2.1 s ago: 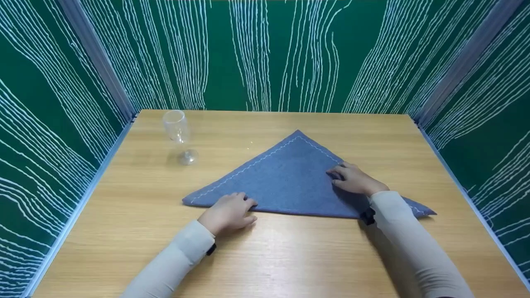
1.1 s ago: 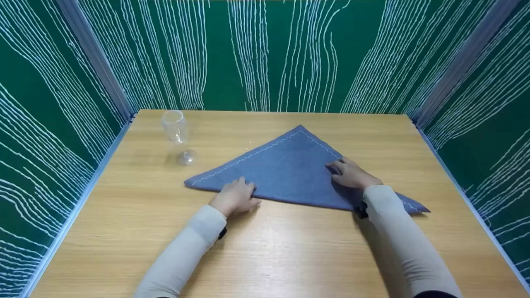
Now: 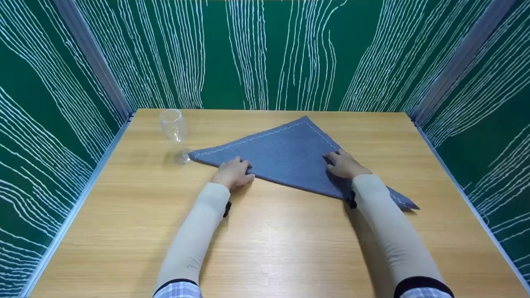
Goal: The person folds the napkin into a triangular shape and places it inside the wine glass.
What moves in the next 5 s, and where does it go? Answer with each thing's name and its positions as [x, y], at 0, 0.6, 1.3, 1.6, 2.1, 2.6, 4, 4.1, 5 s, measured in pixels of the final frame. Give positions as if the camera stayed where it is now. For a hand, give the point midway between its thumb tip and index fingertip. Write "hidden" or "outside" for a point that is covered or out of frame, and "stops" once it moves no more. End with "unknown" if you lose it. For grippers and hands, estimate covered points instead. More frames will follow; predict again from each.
left hand: [264, 169] [288, 182] [285, 171] unknown
right hand: [336, 159] [335, 159] [335, 158] [334, 158] [333, 157] [333, 157] [329, 167] [330, 166] [327, 170]

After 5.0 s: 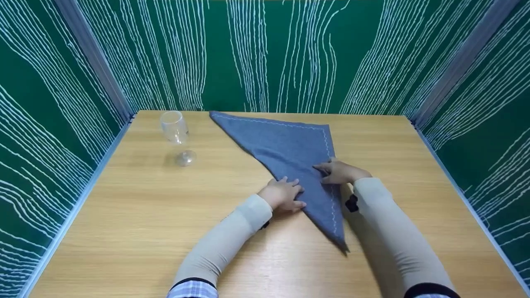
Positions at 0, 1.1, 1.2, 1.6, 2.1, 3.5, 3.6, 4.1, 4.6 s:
blue-grey cloth napkin: [298, 156] [296, 159] [296, 159] [296, 159] [296, 160] [290, 163] [290, 162] [291, 163] [290, 166]
left hand: [315, 195] [297, 191] unknown
right hand: [327, 172] [322, 164] [324, 159] [327, 157] [328, 160] [329, 163] [328, 159] [326, 159] [330, 165]

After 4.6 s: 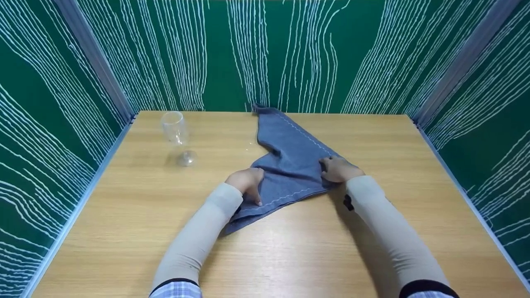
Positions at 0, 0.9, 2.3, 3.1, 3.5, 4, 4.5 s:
blue-grey cloth napkin: [291, 166] [294, 170] [296, 173] [296, 173] [299, 174] stops
left hand: [273, 187] [265, 188] [268, 181] [269, 179] [267, 182] [265, 174] [273, 178]
right hand: [331, 165] [336, 176] [335, 178] [336, 166] [340, 170] [343, 179] [343, 180]

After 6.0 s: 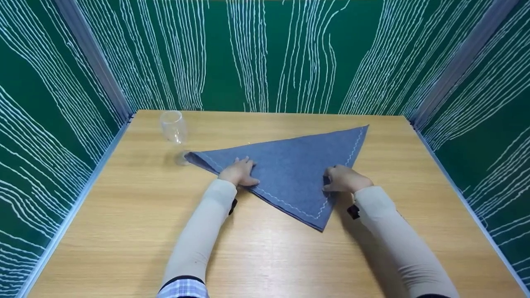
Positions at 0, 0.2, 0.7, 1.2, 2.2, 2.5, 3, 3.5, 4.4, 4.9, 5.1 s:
blue-grey cloth napkin: [296, 170] [296, 170] [297, 170] [294, 169] [292, 167] [291, 167] stops
left hand: [269, 169] [267, 170] [273, 181] [269, 175] [271, 176] [271, 176] [268, 175] [268, 178] [294, 213] stops
right hand: [335, 182] [335, 182] [333, 179] [332, 179] [329, 182] [329, 182] [327, 181] [324, 180] [324, 180] [318, 183] [312, 195]

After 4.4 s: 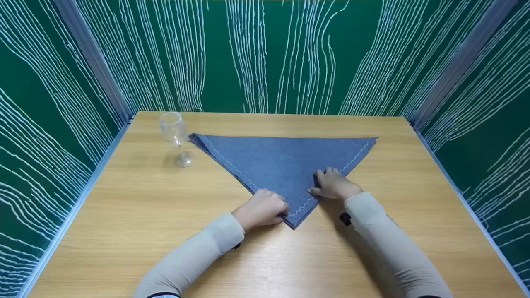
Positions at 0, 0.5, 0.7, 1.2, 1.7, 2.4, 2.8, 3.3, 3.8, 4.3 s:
right hand: [324, 181] [318, 185] [312, 196] [312, 222] [310, 220] [306, 212] [307, 212] [306, 210] [306, 210] [308, 216]

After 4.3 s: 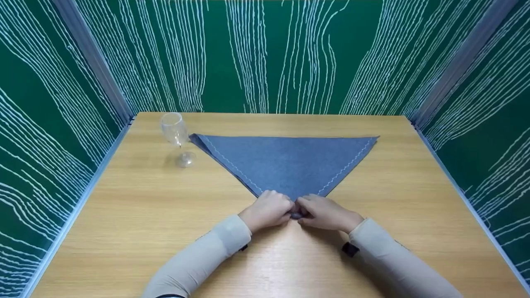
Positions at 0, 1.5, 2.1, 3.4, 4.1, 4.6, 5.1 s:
left hand: [298, 212] [300, 203] [298, 205] [294, 206] [296, 206] [298, 200] [297, 196]
right hand: [309, 215] [307, 204] [307, 203] [309, 208] [311, 207] [310, 201] [312, 199]

